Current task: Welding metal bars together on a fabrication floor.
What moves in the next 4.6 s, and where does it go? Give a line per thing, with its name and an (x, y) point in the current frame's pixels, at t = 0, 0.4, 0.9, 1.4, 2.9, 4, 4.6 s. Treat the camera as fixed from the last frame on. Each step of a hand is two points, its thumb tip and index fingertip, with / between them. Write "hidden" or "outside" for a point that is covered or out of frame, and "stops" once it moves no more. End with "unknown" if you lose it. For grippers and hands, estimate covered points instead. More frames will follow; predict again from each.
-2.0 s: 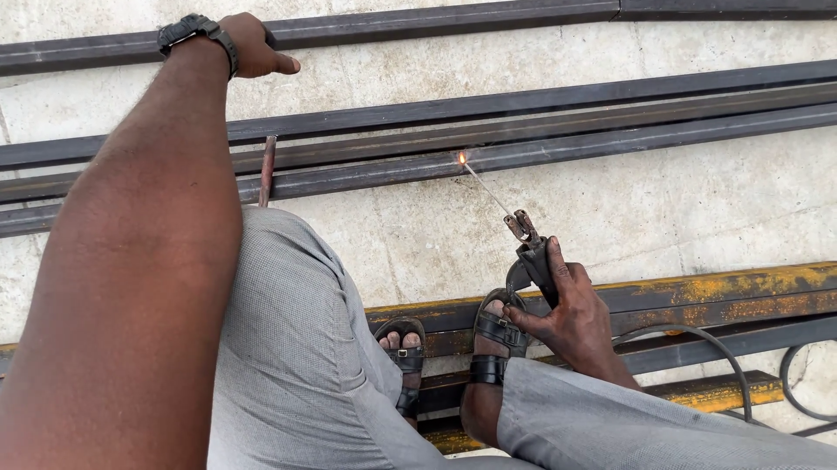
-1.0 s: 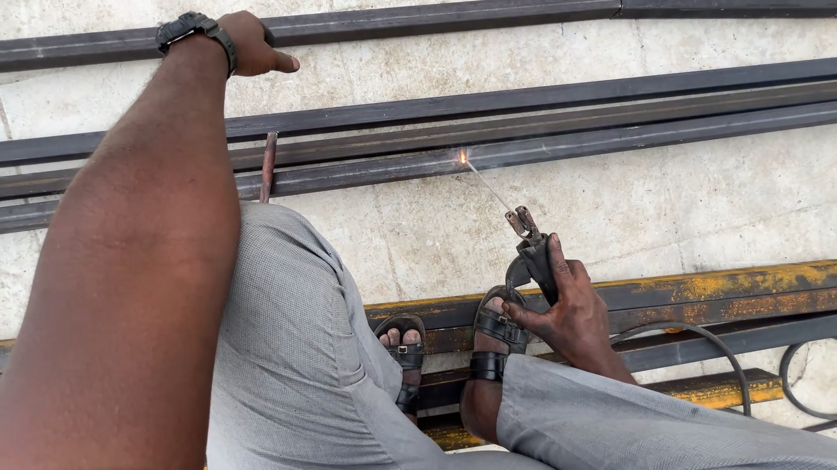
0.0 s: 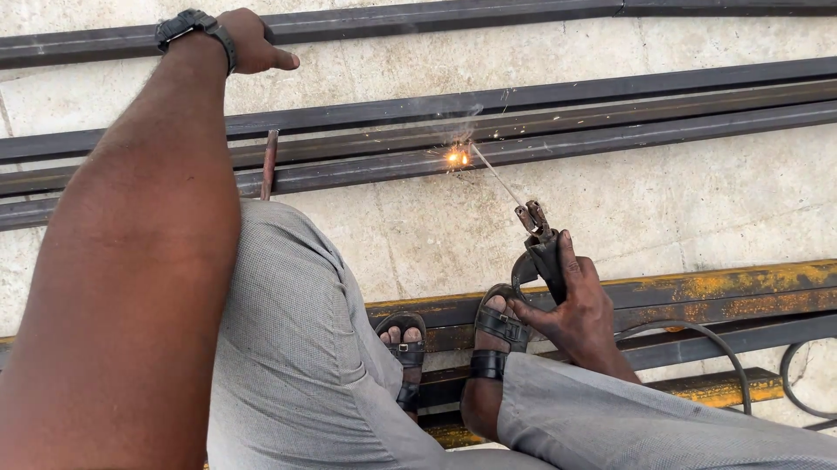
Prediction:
black welding electrode holder: (547, 253) (540, 257) (537, 258) (542, 255) (634, 252) (649, 243) (649, 243)
left hand: (297, 66)/(263, 50) (298, 63)/(259, 53) (298, 67)/(261, 55) (296, 65)/(259, 52) (277, 61)/(242, 36) (200, 209)/(178, 170) (194, 210)/(181, 180)
right hand: (511, 307)/(565, 234) (508, 309)/(560, 238) (508, 310)/(557, 240) (509, 307)/(563, 235) (623, 251)/(632, 233) (610, 183)/(628, 141) (620, 171)/(628, 139)

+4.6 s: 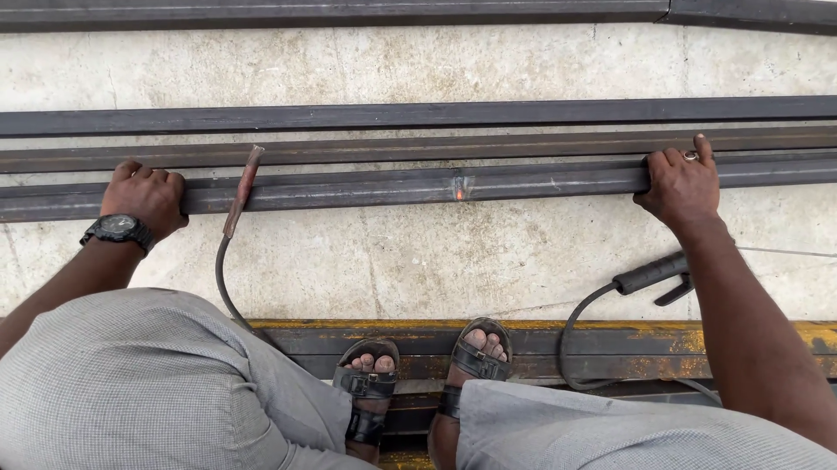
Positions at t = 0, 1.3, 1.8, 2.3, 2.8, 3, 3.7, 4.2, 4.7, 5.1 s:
black welding electrode holder: (659, 270) (659, 270) (659, 270) (659, 270) (676, 258) (679, 269) (749, 267) (586, 302) (557, 288) (554, 289)
long dark welded square steel bar: (462, 185) (466, 184) (466, 189) (472, 193) (470, 179) (478, 184) stops
left hand: (183, 216)/(170, 184) (199, 211)/(183, 175) (195, 214)/(180, 183) (201, 212)/(184, 184) (195, 196)/(182, 166) (213, 198)/(197, 161) (230, 104)/(210, 44) (320, 91)/(297, 48) (297, 79)/(266, 45) (298, 77)/(269, 42)
right hand: (638, 201)/(652, 168) (630, 205)/(652, 168) (637, 209)/(651, 174) (638, 214)/(648, 181) (661, 253)/(710, 250) (667, 258)/(723, 265) (707, 281)/(757, 254) (553, 343)/(614, 272) (509, 338)/(572, 264) (510, 339)/(570, 265)

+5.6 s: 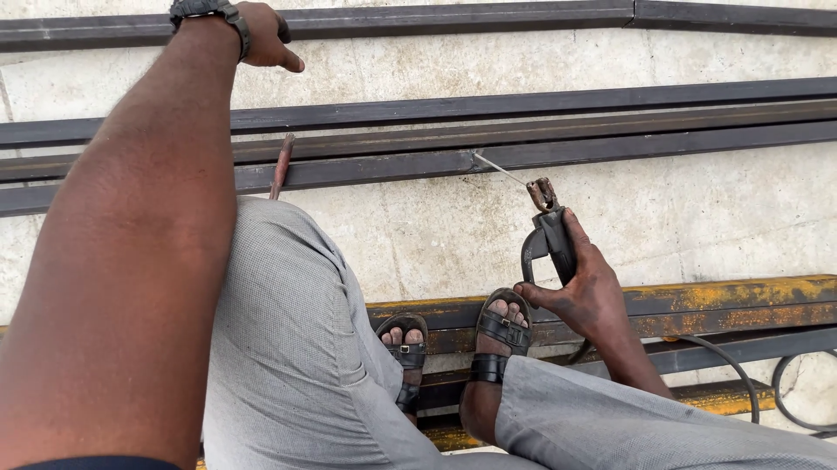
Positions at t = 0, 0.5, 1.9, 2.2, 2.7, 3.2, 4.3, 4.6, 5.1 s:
black welding electrode holder: (556, 236) (541, 240) (529, 247) stops
reddish ground rod with black cable: (282, 166) (252, 178) (270, 177) (269, 178) (269, 176) stops
left hand: (300, 69)/(269, 42) (280, 159)/(277, 136) (280, 157)/(269, 128) (281, 156)/(270, 127) (282, 154)/(271, 129) (286, 153)/(273, 120) (282, 148)/(270, 117) stops
right hand: (515, 293)/(572, 213) (504, 297)/(559, 214) (493, 308)/(541, 227) stops

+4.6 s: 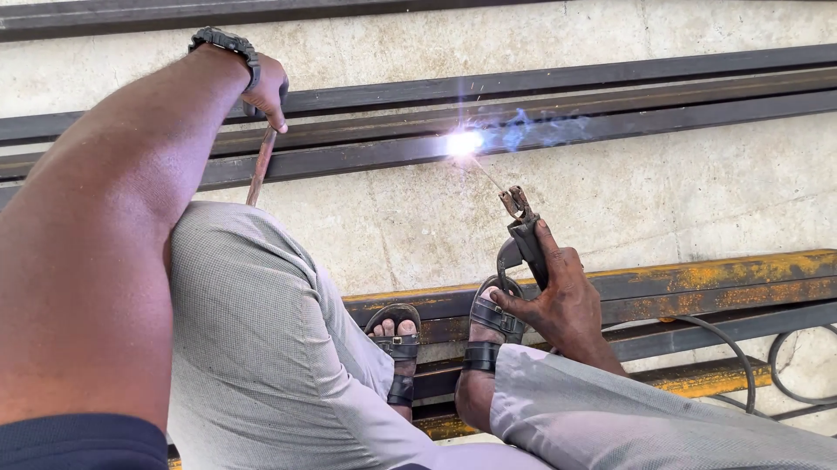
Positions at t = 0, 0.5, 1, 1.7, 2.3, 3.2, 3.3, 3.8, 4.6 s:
black welding electrode holder: (528, 242) (531, 242) (531, 244) (534, 243) (531, 242) (531, 237) (545, 231) (607, 229) (604, 237)
right hand: (493, 302)/(542, 225) (492, 298)/(542, 223) (492, 301)/(542, 228) (491, 300)/(542, 225) (491, 301)/(540, 226) (497, 303)/(545, 225) (499, 296)/(562, 220) (605, 240)/(619, 221) (592, 226)/(641, 233)

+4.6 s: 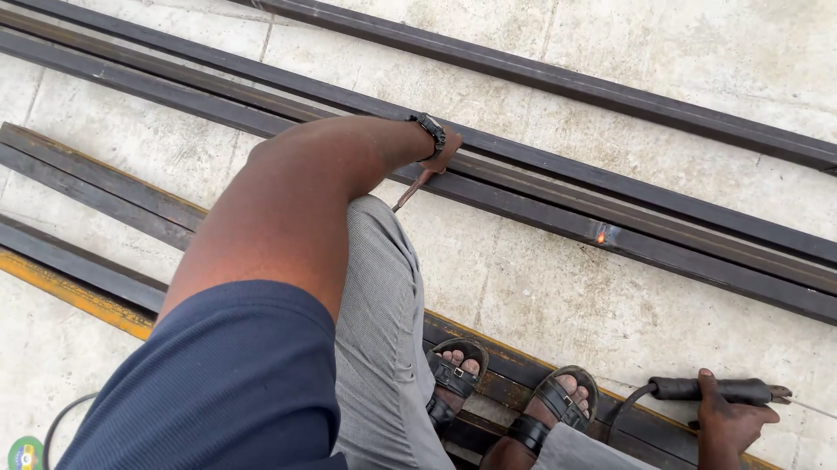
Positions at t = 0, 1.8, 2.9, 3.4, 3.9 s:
black welding electrode holder: (717, 389) outside stops
long dark welded square steel bar: (602, 234) (675, 297) hidden (548, 321) (554, 314)
reddish ground rod with black cable: (416, 187) (303, 215) hidden hidden hidden
left hand: (438, 172)/(444, 147) (369, 180)/(383, 161) unknown
right hand: (699, 374)/(758, 407) (638, 440)/(639, 413) (653, 464)/(657, 415) (775, 426)/(777, 388) (745, 407)/(753, 378)

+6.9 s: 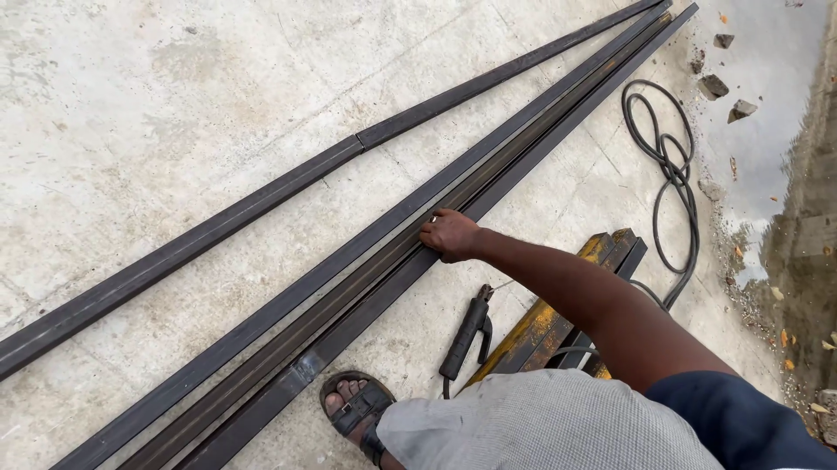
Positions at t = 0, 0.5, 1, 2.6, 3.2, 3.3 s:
long dark welded square steel bar: (303, 369) (284, 332) (333, 181) outside hidden hidden
right hand: (444, 253)/(431, 240) (436, 211)/(427, 198) (351, 153)/(332, 98) unknown

